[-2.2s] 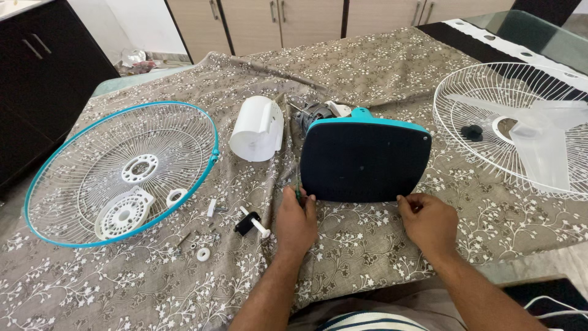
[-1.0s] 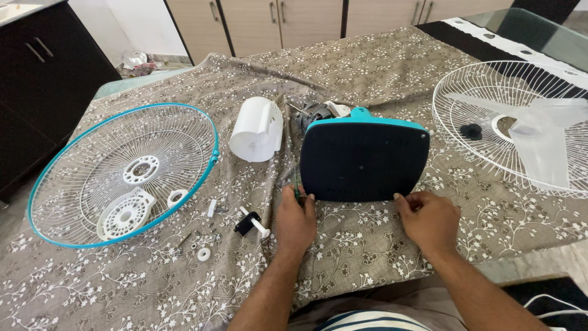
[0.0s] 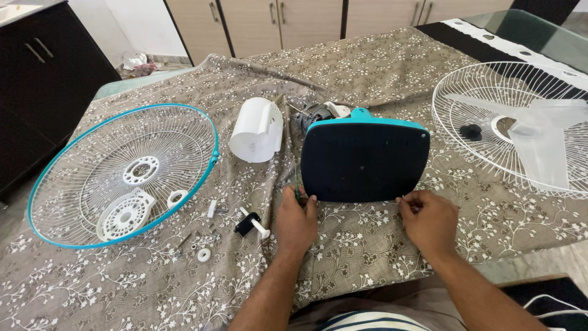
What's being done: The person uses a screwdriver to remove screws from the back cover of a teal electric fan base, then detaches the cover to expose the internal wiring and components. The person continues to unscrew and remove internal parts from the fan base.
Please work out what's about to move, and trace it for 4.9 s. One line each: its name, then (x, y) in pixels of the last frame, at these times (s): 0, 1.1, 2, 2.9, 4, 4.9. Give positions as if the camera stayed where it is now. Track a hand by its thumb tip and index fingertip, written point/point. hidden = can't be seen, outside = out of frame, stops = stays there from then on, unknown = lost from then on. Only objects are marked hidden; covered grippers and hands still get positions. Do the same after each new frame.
green-handled screwdriver: (299, 191) (307, 194) (372, 239) (360, 230) (380, 235) (410, 219)
small silver screw: (400, 198) (396, 200) (359, 223) (335, 222) hidden hidden
left hand: (313, 197)/(303, 197) (312, 197)/(315, 212) (358, 228)/(351, 217) (342, 222)/(341, 223) (204, 241)/(198, 238) (312, 196)/(300, 176)
right hand: (398, 199)/(406, 198) (396, 204)/(400, 202) (361, 225)/(356, 224) (361, 246)/(353, 233) (377, 212)/(369, 203) (416, 200)/(397, 203)

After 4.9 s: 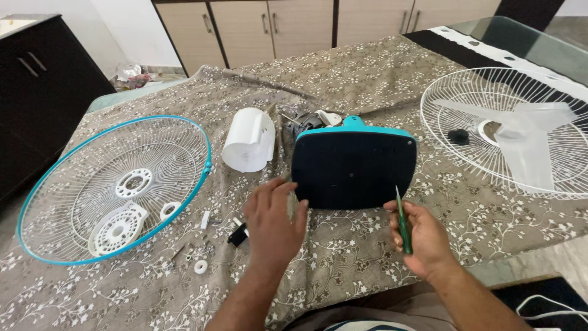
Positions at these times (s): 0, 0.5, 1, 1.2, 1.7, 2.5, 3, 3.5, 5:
green-handled screwdriver: (402, 223) (420, 187) (417, 178) (417, 178) (428, 172) (430, 157) (441, 162) (437, 155) (434, 162)
left hand: (304, 204)/(291, 184) (395, 177)/(395, 119) (388, 176)/(393, 125) (389, 175)/(393, 125) (386, 168)/(394, 127) (385, 159)/(396, 126) (383, 160)/(394, 125) (384, 163)/(395, 127) (380, 160)/(392, 125)
right hand: (408, 205)/(389, 208) (423, 177)/(405, 171) (420, 169)/(401, 171) (420, 168)/(402, 170) (428, 166)/(426, 162) (438, 154)/(442, 147) (435, 161)/(448, 151) (437, 156)/(441, 151) (445, 164)/(450, 171)

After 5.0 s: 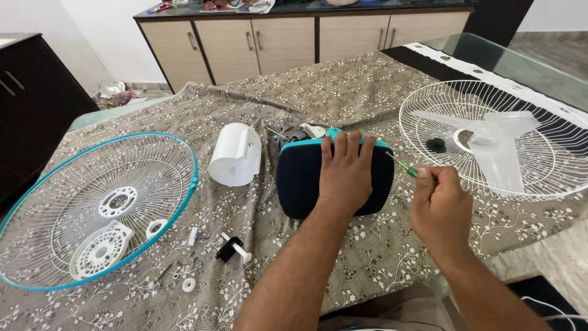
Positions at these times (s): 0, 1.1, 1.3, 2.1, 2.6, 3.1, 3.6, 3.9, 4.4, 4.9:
right hand: (419, 172)/(425, 178) (391, 181)/(396, 172) (400, 175)/(421, 170) (402, 185)/(413, 169) (414, 176)/(428, 168) (413, 169)/(418, 166) (414, 168)/(425, 162) (399, 178)/(413, 173) (408, 173)/(413, 169) (414, 174)/(433, 169)

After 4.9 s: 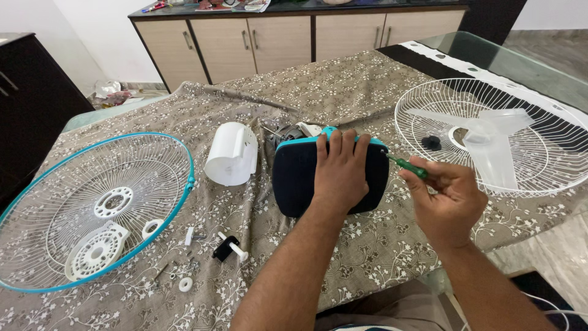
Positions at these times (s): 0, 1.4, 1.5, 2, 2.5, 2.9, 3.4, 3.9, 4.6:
green-handled screwdriver: (408, 166) (402, 165) (396, 166) (380, 211) stops
right hand: (409, 171)/(428, 165) (405, 171)/(406, 174) (399, 168)/(400, 171) (355, 208)/(363, 182) (374, 190)/(379, 174) (377, 154)/(386, 154) (379, 152)/(385, 150) stops

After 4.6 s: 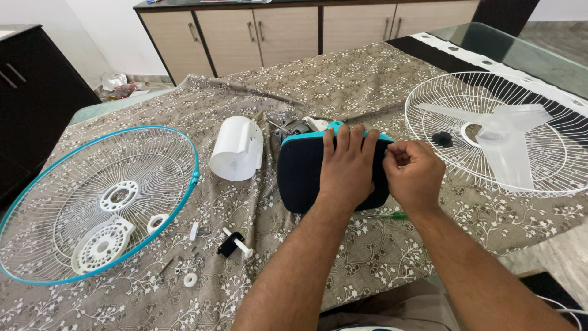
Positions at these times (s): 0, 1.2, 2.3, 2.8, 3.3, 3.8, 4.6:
small silver screw: (389, 148) (390, 148) (390, 148) (376, 175) (325, 223) hidden hidden
left hand: (366, 167)/(373, 132) (366, 169)/(374, 131) (366, 167)/(373, 131) (373, 179)/(374, 140) (321, 224)/(321, 220) (195, 262)/(192, 257) (276, 197)/(259, 180)
right hand: (389, 151)/(393, 146) (389, 148)/(394, 149) (389, 149)/(393, 148) (380, 175)/(377, 174) (330, 220)/(328, 226) (317, 251)/(320, 247) (372, 175)/(394, 156)

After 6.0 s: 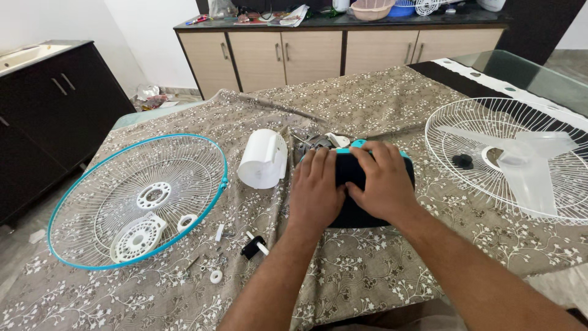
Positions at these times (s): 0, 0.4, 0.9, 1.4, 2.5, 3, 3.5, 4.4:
black plastic base cover: (354, 188) (354, 192) (355, 193) (373, 219) (344, 274) (320, 256) (252, 246) (163, 198)
left hand: (342, 186)/(330, 150) (340, 178)/(336, 149) (342, 188)/(336, 149) (344, 225)/(343, 211) (307, 293)/(313, 291) (278, 273)/(296, 264) (236, 282)/(232, 261) (185, 193)/(180, 202)
right hand: (349, 185)/(353, 149) (348, 183)/(351, 152) (345, 185)/(352, 157) (404, 179)/(400, 180) (383, 257)/(375, 253) (375, 245)/(359, 238) (374, 246)/(366, 242) (419, 230)/(423, 229)

